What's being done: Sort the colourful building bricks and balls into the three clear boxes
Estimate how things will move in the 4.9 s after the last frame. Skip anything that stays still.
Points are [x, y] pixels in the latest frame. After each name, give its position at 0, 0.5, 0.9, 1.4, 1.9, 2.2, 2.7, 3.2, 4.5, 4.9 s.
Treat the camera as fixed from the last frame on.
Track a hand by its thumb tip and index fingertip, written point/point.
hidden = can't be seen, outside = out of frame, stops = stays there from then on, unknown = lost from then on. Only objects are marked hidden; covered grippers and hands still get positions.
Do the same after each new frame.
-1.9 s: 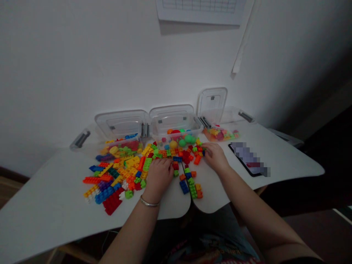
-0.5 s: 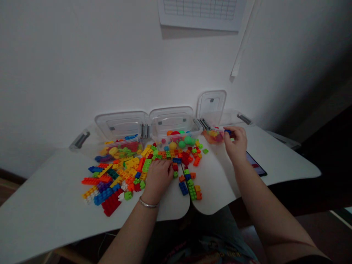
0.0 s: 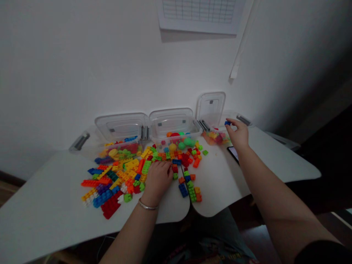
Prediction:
small lime green brick: [205, 153] [205, 153] [205, 153] [207, 156] [211, 153] [219, 146] [241, 118] [233, 126] hidden hidden
small lime green brick: [200, 147] [200, 147] [200, 147] [200, 147] [200, 147] [200, 147] [200, 147] [200, 147] [207, 149] [225, 133]
right hand: [227, 125]/[226, 120] [226, 128]/[225, 122] [204, 156]/[201, 149] [204, 157]/[201, 153] [209, 154]/[205, 150] [214, 147]/[216, 141] [237, 119]/[237, 113] [228, 125]/[227, 123] [205, 150]/[204, 147] [222, 135]/[227, 130]

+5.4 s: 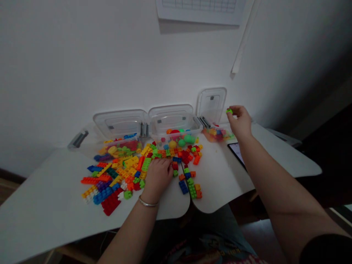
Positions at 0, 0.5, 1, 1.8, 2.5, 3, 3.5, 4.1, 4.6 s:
small lime green brick: [229, 111] [221, 123] hidden hidden hidden hidden hidden hidden hidden
small yellow brick: hidden hidden hidden hidden [197, 149] [199, 150] [213, 137] [223, 119] hidden
right hand: [227, 112]/[229, 109] [223, 121]/[222, 119] [203, 147]/[197, 142] [201, 144]/[199, 137] [205, 150]/[200, 145] [202, 152]/[198, 148] [212, 139]/[213, 135] [223, 119]/[224, 119] [222, 122]/[220, 121]

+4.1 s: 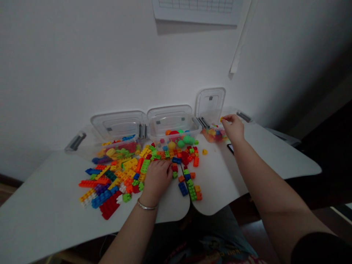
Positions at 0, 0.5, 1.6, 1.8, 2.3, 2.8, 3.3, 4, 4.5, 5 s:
small yellow brick: [205, 152] [205, 152] [205, 154] [207, 148] [237, 111] [223, 120] hidden hidden hidden hidden
small yellow brick: hidden hidden hidden hidden hidden hidden hidden [204, 154] [205, 154] [217, 135]
right hand: [223, 119]/[223, 119] [222, 122]/[219, 122] [202, 156]/[200, 151] [205, 150]/[205, 145] [234, 112]/[236, 110] [224, 121]/[221, 120] [199, 153]/[195, 149] [202, 156]/[202, 152] [202, 156]/[202, 152] [215, 138]/[218, 134]

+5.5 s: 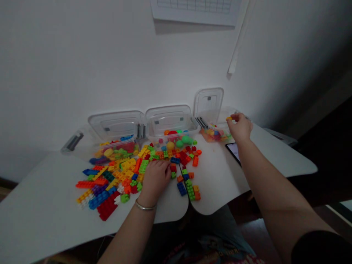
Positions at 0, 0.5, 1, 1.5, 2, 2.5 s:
small red-orange brick: [199, 153] [199, 153] [199, 153] [198, 152] [193, 152] [192, 149]
right hand: [228, 119]/[231, 117] [228, 121]/[229, 119] [195, 154]/[192, 152] [197, 153]/[194, 152] [193, 154]/[192, 154] [190, 152]/[189, 149]

